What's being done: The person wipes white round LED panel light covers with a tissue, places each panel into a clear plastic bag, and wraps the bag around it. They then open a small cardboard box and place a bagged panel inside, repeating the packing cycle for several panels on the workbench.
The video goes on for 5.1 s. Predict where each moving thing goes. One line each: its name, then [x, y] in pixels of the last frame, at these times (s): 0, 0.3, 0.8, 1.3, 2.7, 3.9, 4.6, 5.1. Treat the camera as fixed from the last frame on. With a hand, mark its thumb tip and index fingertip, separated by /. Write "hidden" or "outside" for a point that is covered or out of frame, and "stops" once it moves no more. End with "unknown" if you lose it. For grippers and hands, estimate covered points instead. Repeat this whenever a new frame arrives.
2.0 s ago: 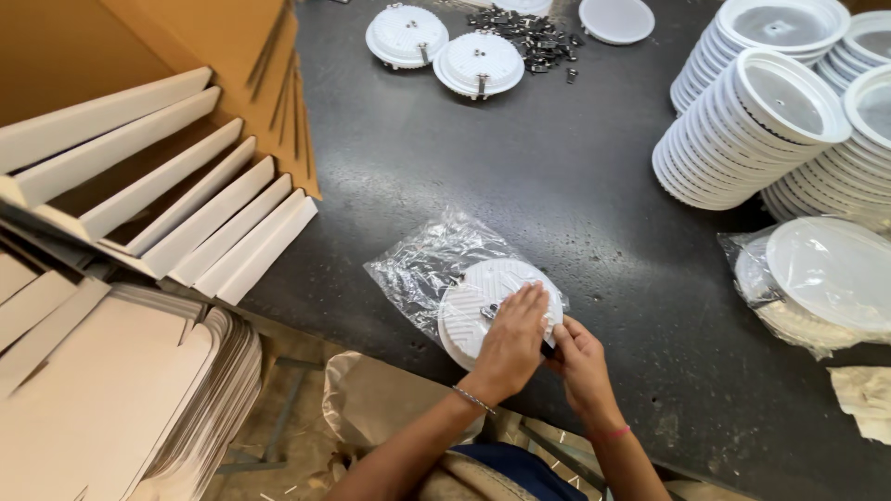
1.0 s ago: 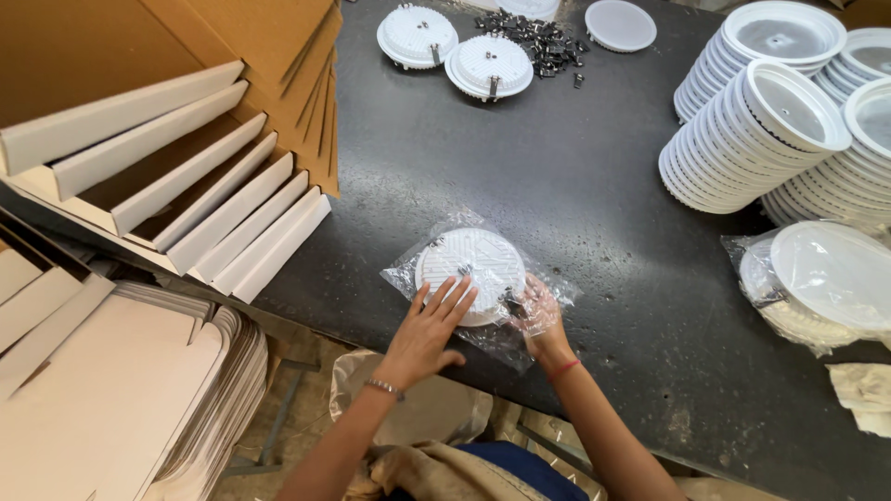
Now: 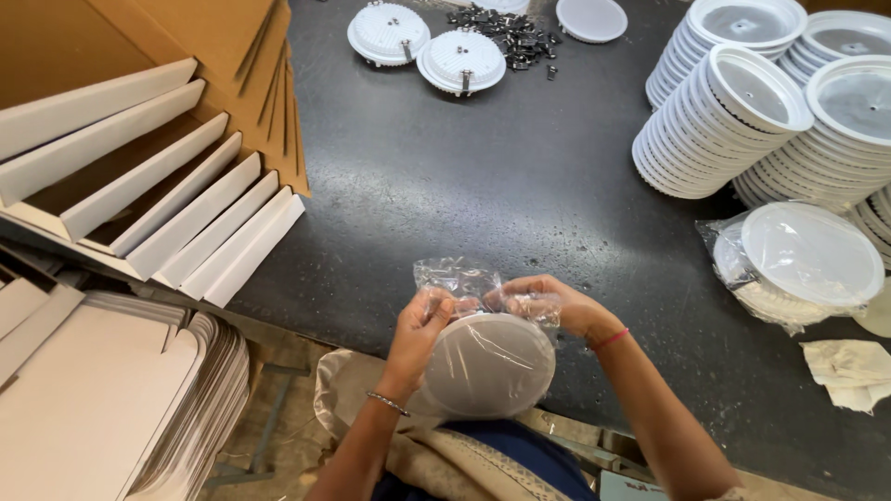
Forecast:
white round LED panel: [487, 365] [489, 361] [504, 361] [500, 365] [548, 391] [849, 251] [814, 236] [807, 242]
clear plastic bag: [480, 334] [485, 336] [506, 343] [502, 345] [547, 375] [846, 253] [813, 238] [805, 245]
left hand: [446, 299]/[453, 303] [465, 289]/[455, 288] [496, 308]/[489, 296] [493, 305]/[481, 256] [509, 332]/[509, 325] [341, 362]/[341, 352] [317, 401]/[316, 392] [389, 296]/[371, 278]
right hand: [505, 307]/[485, 299] [492, 311]/[489, 308] [489, 295]/[477, 292] [485, 295]/[475, 297] [513, 357]/[509, 322] [802, 285]/[809, 260] [751, 258]/[763, 249] [493, 218]/[491, 204]

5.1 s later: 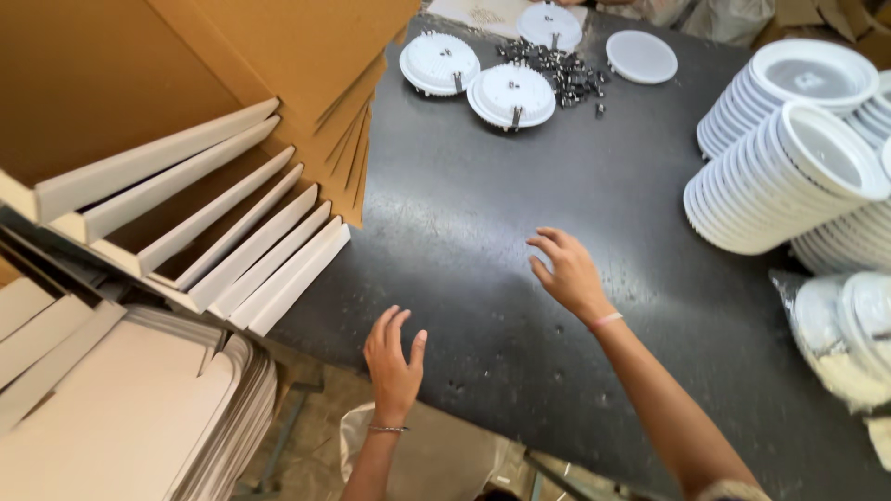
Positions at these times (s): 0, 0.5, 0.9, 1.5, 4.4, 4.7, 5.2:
white round LED panel: [511, 92] [513, 90] [512, 92] [517, 252] [481, 294] [482, 295] [518, 293]
white round LED panel: [505, 120] [496, 106] [493, 104] [484, 265] [636, 289] stops
off-white wiping tissue: [880, 440] [880, 440] [880, 440] [880, 440] outside outside outside
left hand: [423, 332]/[406, 311] [415, 323]/[393, 307] [409, 331]/[394, 320] [443, 301]/[430, 282] [448, 292]/[443, 284] [450, 290]/[444, 282] [478, 303]/[471, 288]
right hand: [533, 259]/[532, 244] [505, 121]/[503, 115] [501, 120]/[499, 113] [531, 306]/[527, 296] outside outside outside

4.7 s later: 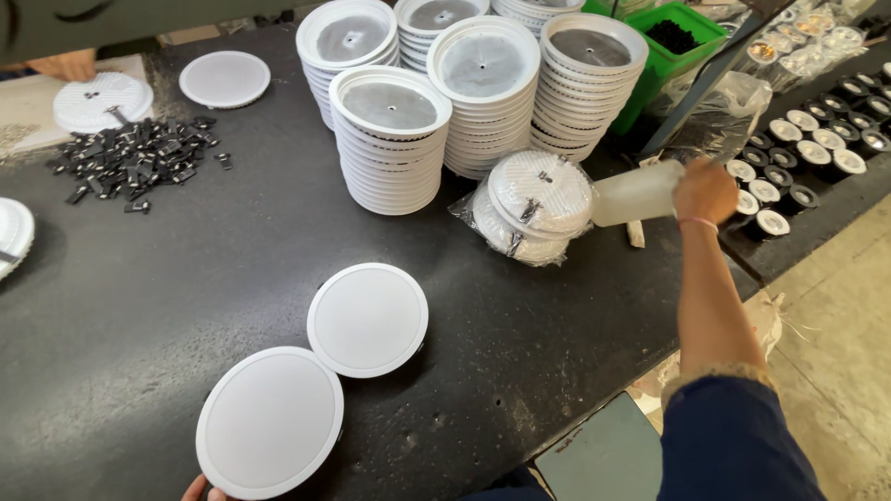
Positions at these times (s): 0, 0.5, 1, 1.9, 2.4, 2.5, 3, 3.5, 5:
white round LED panel: [270, 422] [285, 406] [266, 428] [264, 431] [264, 433] [264, 434] [253, 424] [346, 250] [346, 250]
white round LED panel: [368, 320] [368, 320] [368, 320] [368, 320] [368, 320] [368, 320] [368, 320] [372, 312] [410, 294]
off-white wiping tissue: [689, 184] [579, 140] outside outside outside outside [249, 480] [327, 401] [435, 298]
translucent plastic bottle: [640, 193] [578, 214] hidden hidden hidden hidden [583, 220] stops
left hand: [222, 462]/[214, 455] [242, 469]/[228, 454] outside/[193, 485] outside/[191, 491] outside/[188, 490] outside/[193, 490] [198, 497]/[187, 478] [302, 372]/[341, 347] [371, 339]/[360, 316]
right hand: [700, 149]/[701, 171] [603, 113]/[600, 121] [262, 461]/[239, 438] [247, 497]/[198, 496] outside [221, 485]/[177, 477] [338, 411]/[311, 398] [398, 370]/[360, 357] [470, 290]/[453, 272]

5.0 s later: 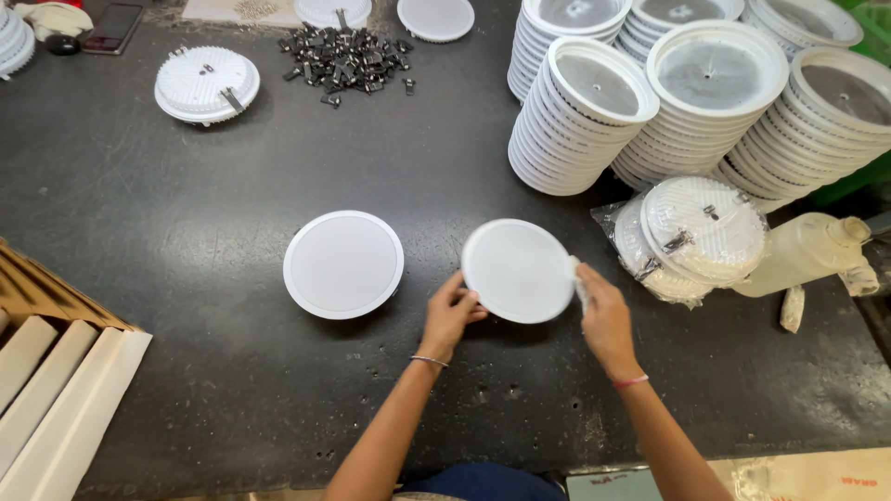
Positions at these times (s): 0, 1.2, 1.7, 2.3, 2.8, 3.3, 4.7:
white round LED panel: [518, 270] [564, 263] stops
white round LED panel: [206, 81] [206, 81] [206, 73] [267, 165] [331, 304] [399, 362] [397, 353]
white round LED panel: [205, 113] [205, 113] [218, 98] [271, 196] [294, 269] stops
off-white wiping tissue: [579, 283] [466, 330] [463, 332] [459, 335] [464, 332] [492, 329] [374, 352]
left hand: [474, 294]/[469, 270] [303, 154]/[270, 151] [208, 98]/[186, 105] [256, 199]/[228, 190] [299, 348]/[294, 333] [352, 400]/[364, 384] [359, 380]/[352, 356]
right hand: [587, 292]/[578, 268] [463, 328]/[449, 310] unknown

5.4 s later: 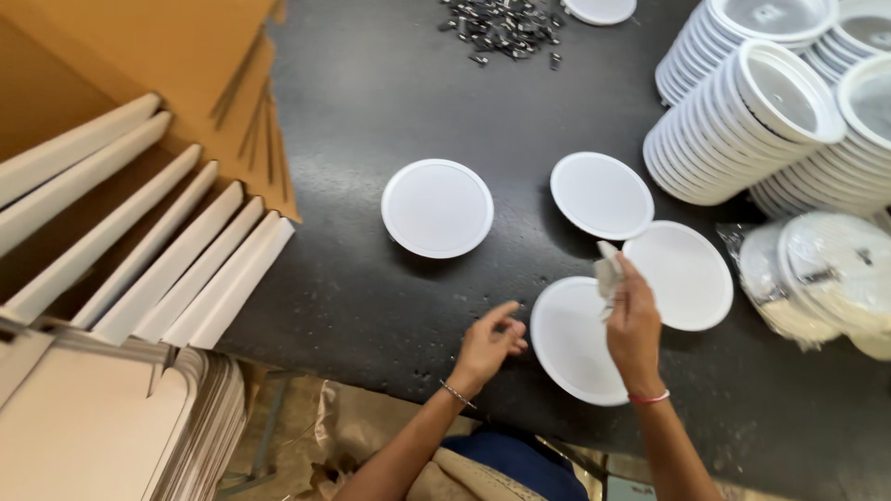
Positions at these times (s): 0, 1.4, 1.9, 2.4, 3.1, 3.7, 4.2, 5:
white round LED panel: [437, 207] [427, 228] stops
off-white wiping tissue: [608, 278] [483, 202] [664, 333] [759, 380] stops
clear plastic bag: hidden hidden hidden hidden hidden [302, 489] outside [440, 425]
left hand: [505, 320]/[500, 296] [413, 274]/[401, 268] [344, 367]/[347, 364] [350, 434]/[342, 422] [409, 433]/[411, 418] [360, 431]/[365, 414] [316, 369]/[326, 342] [357, 374]/[362, 360]
right hand: [621, 288]/[618, 259] [476, 231]/[481, 204] [661, 348]/[669, 316] [658, 380]/[647, 365] outside/[489, 500] [442, 462]/[442, 431] [407, 419]/[392, 400] [399, 358]/[389, 302]

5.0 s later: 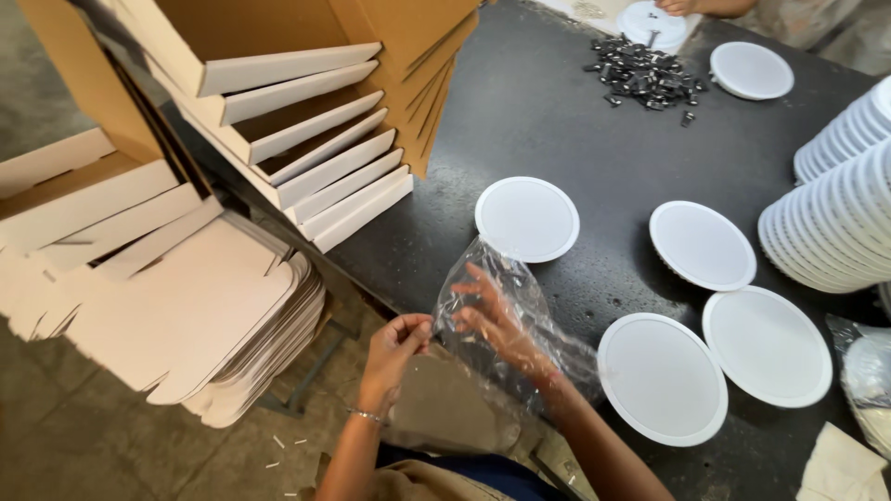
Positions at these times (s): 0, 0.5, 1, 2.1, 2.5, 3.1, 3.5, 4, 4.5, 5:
white round LED panel: [526, 218] [526, 218] [526, 218] [519, 214] [608, 296] [530, 311] [477, 268] [448, 250] [453, 244] [503, 361]
clear plastic bag: [504, 323] [444, 293] [405, 268] [451, 246] [451, 246] [451, 246] [451, 246] [430, 240] [427, 224] [496, 309]
left hand: [423, 317]/[429, 312] [378, 294]/[377, 294] [368, 259]/[363, 244] [476, 296]/[478, 260] [498, 271]/[497, 245] [544, 298]/[543, 274] [526, 282]/[529, 257] [447, 336]/[449, 256] [455, 270]/[472, 264] [488, 285]/[480, 283]
right hand: [466, 310]/[471, 265] [450, 285]/[462, 244] [467, 329]/[485, 275] [578, 230]/[560, 216] [670, 261]/[661, 273] [588, 317]/[574, 311] [525, 286]/[523, 278] [494, 268]/[492, 262] [556, 278]/[549, 269] [550, 304]/[535, 302]

